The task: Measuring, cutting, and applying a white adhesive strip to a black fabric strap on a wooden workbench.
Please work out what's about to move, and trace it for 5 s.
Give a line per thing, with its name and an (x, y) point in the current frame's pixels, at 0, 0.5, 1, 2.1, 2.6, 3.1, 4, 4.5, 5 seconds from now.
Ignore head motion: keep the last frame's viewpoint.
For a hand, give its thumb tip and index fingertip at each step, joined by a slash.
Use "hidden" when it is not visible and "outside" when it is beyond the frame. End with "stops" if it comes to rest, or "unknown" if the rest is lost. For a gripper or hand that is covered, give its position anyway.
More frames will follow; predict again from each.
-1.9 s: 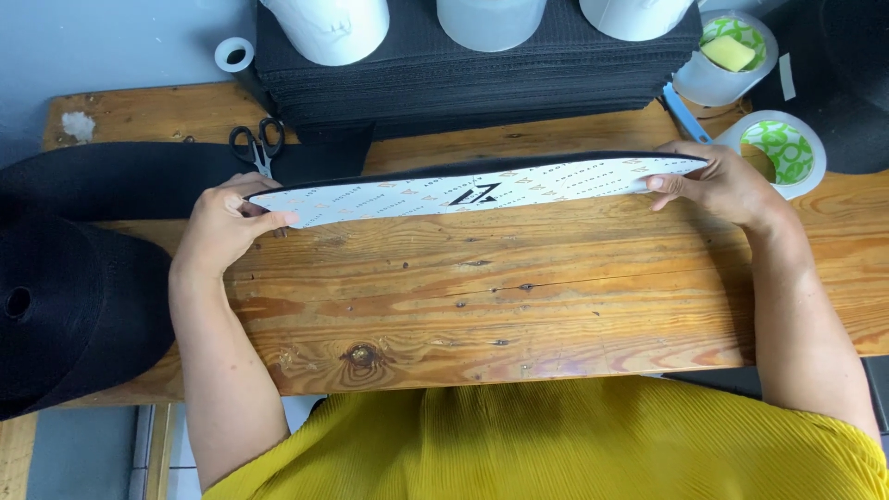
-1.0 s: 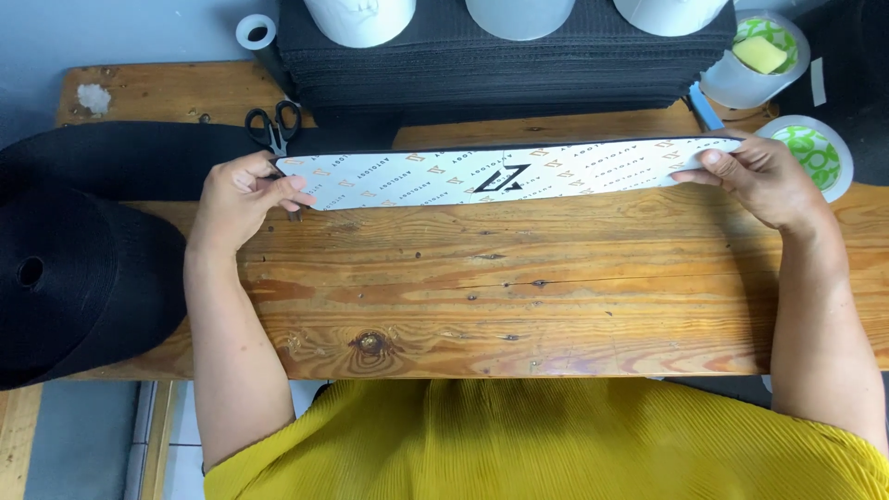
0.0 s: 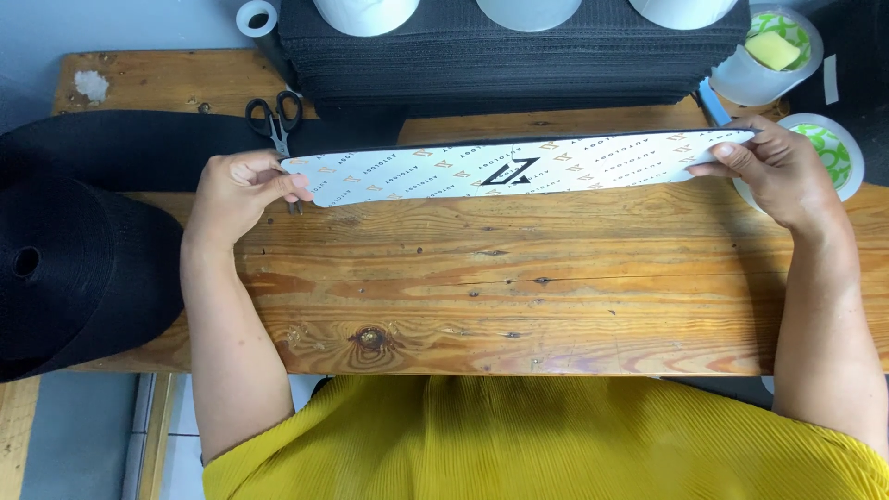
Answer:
white printed adhesive strip with black fabric strap: (511, 169) (516, 162) (515, 162) (511, 164) (498, 164) (491, 174) (491, 171) (493, 169) (500, 172)
left hand: (308, 179)/(303, 192) (301, 175)/(299, 194) (295, 173)/(302, 197) (305, 174)/(297, 185) (291, 160)/(297, 173) (283, 150)/(287, 165) (284, 152)/(280, 171) stops
right hand: (715, 145)/(708, 140) (722, 139)/(713, 119) (720, 136)/(711, 123) (717, 138)/(712, 132) (729, 141)/(718, 170) (711, 166)/(710, 165) (719, 162)/(711, 169) (719, 158)/(713, 187) (715, 155)/(723, 176)

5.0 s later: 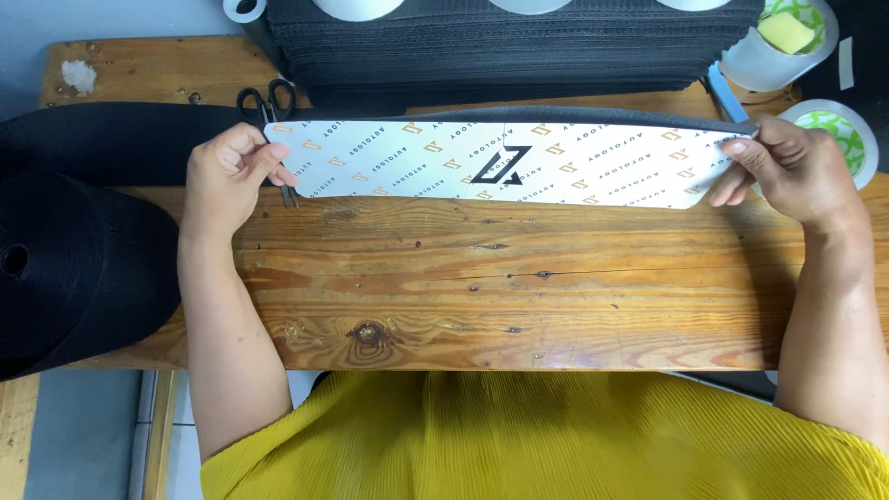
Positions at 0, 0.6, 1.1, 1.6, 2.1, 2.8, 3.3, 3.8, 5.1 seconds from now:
white printed adhesive strip with black fabric strap: (501, 162) (508, 159) (503, 157) (488, 168) (484, 169) stops
left hand: (284, 146)/(275, 166) (286, 147)/(278, 171) (278, 150)/(274, 171) (261, 143)/(247, 168) (258, 136)/(257, 165) (261, 140)/(251, 172) stops
right hand: (726, 143)/(734, 165) (740, 129)/(746, 147) (731, 143)/(740, 149) (721, 156)/(737, 165) (720, 159)/(723, 171) (722, 165)/(729, 182) (713, 179)/(716, 186) (711, 173)/(716, 180) (706, 174)/(712, 173)

